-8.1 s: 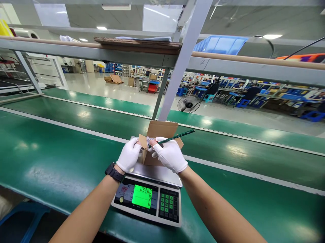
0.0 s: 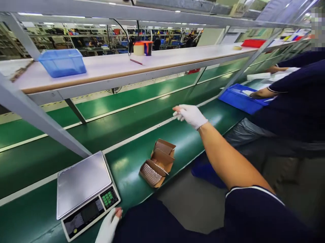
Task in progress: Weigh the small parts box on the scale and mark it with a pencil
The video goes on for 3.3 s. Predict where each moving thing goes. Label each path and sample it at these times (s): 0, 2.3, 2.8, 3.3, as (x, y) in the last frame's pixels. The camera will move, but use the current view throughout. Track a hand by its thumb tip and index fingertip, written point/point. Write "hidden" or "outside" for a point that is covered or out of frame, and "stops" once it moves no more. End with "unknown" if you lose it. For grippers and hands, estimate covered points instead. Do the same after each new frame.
printed paper sheets: (11, 68) (11, 68) (11, 68) (37, 116)
right hand: (174, 110)/(173, 113) (4, 220)/(9, 223) outside outside

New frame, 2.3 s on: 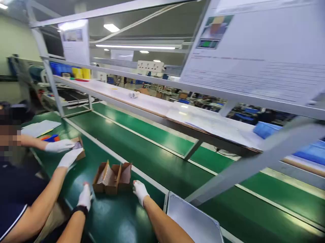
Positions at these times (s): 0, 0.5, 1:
printed paper sheets: (203, 120) (203, 120) (199, 144)
right hand: (134, 180)/(132, 184) (213, 138)/(216, 127) (188, 178)/(180, 173)

